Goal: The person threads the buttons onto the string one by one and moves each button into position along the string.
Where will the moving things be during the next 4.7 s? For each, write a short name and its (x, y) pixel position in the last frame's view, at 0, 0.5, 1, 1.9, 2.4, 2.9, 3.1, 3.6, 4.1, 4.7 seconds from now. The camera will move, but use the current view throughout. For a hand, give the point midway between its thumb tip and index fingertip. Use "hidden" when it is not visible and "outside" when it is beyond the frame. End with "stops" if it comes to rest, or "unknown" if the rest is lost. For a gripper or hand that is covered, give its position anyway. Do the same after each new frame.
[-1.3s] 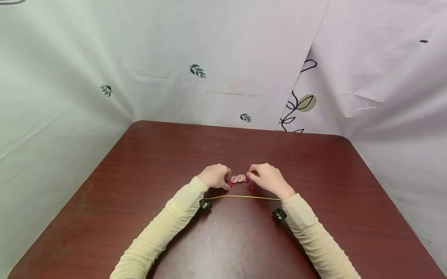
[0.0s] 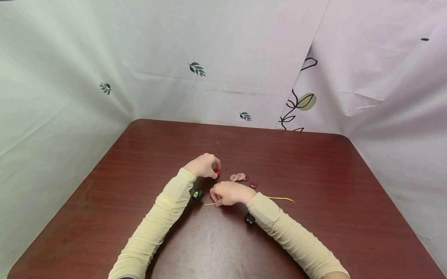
yellow string: (269, 197) (276, 197) (250, 195) (255, 188) stops
bright red button: (217, 170) (216, 169) (218, 168) (228, 166) (232, 162) (233, 163) (233, 163) (235, 163) stops
left hand: (213, 175) (213, 174) (214, 173) (225, 168) (229, 166) (230, 166) (230, 166) (232, 165) stops
right hand: (214, 207) (215, 201) (219, 191) (233, 172) (236, 167) (236, 168) (236, 169) (235, 167) (234, 162) (236, 160)

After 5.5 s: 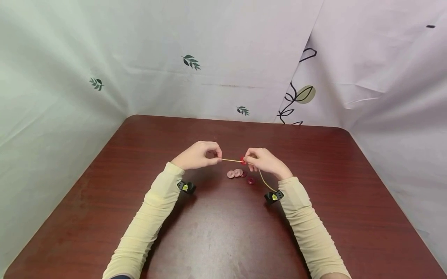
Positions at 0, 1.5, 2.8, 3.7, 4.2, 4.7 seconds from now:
yellow string: (262, 177) (254, 175) (254, 183) (254, 185) (256, 185) (258, 186)
bright red button: (243, 161) (272, 174) (286, 186) stops
left hand: (217, 161) (211, 174) (203, 179) (211, 174) (231, 173) (242, 169)
right hand: (243, 162) (272, 177) (289, 189) (284, 179) (246, 171) (245, 170)

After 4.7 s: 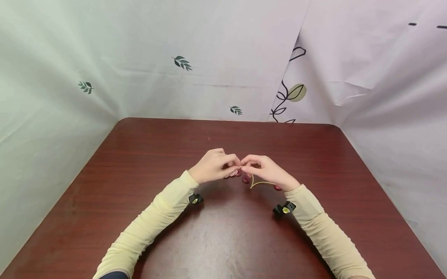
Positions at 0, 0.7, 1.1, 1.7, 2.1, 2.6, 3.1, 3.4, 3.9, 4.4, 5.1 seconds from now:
yellow string: (252, 185) (258, 185) (259, 186) (260, 185) (262, 186) (262, 186) (262, 188) (261, 188) (261, 190) (261, 192) (266, 185)
dark magenta button: (246, 180) (246, 180) (246, 180) (247, 180) (248, 179) (246, 178) (244, 173) (243, 169) (247, 162) (249, 165) hidden
left hand: (235, 168) (243, 179) (244, 183) (244, 184) (245, 181) (243, 181) (240, 179) (238, 172) (241, 162) (245, 164) (268, 174)
right hand: (238, 170) (248, 168) (248, 170) (248, 167) (250, 165) (250, 164) (250, 166) (250, 165) (249, 167) (249, 168) (266, 157)

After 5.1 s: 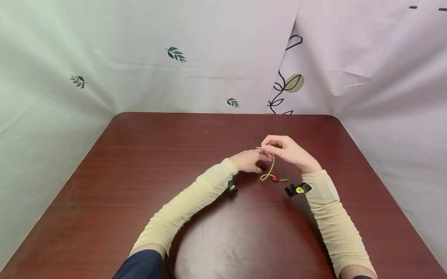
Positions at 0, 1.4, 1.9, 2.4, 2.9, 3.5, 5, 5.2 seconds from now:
dark magenta button: hidden (238, 153) (236, 150) (239, 148) (241, 147) (241, 146) (245, 150) (246, 148)
left hand: (264, 167) (241, 157) (239, 154) (242, 152) (244, 151) (243, 149) (244, 152) (245, 152)
right hand: (262, 150) (257, 156) (258, 156) (251, 158) (247, 154) stops

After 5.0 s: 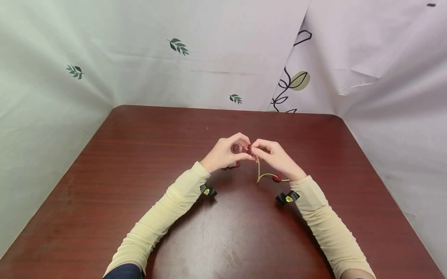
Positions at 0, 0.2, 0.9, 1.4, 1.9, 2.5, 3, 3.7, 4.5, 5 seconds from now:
yellow string: (258, 181) (257, 181) (255, 183) (255, 182) (251, 167) (257, 162) (252, 163) (249, 166) stops
dark magenta button: (249, 150) (250, 148) (249, 149) (248, 150) (247, 152) (254, 158) (262, 166) (269, 174) stops
left hand: (248, 152) (249, 151) (246, 151) (241, 148) (234, 139) (229, 142) (215, 152) (206, 152) (214, 149) (227, 148)
right hand: (248, 153) (249, 151) (247, 153) (247, 150) (248, 153) (255, 159) (262, 168) (271, 175) (269, 168) (238, 151)

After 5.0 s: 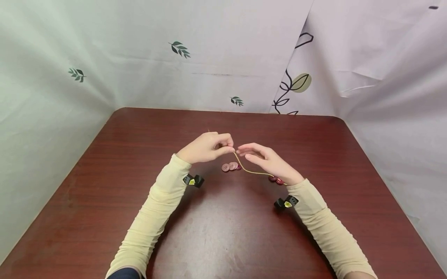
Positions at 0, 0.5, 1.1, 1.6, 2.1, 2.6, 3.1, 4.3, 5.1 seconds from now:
yellow string: (251, 172) (257, 173) stops
pale pink button: (226, 167) (226, 167) (226, 167) (227, 166) (227, 162) (234, 156) (237, 155) (242, 157) (244, 157)
left hand: (228, 151) (234, 155) (229, 168) (223, 170) (222, 165) (232, 160) (235, 158) (239, 160) (240, 158)

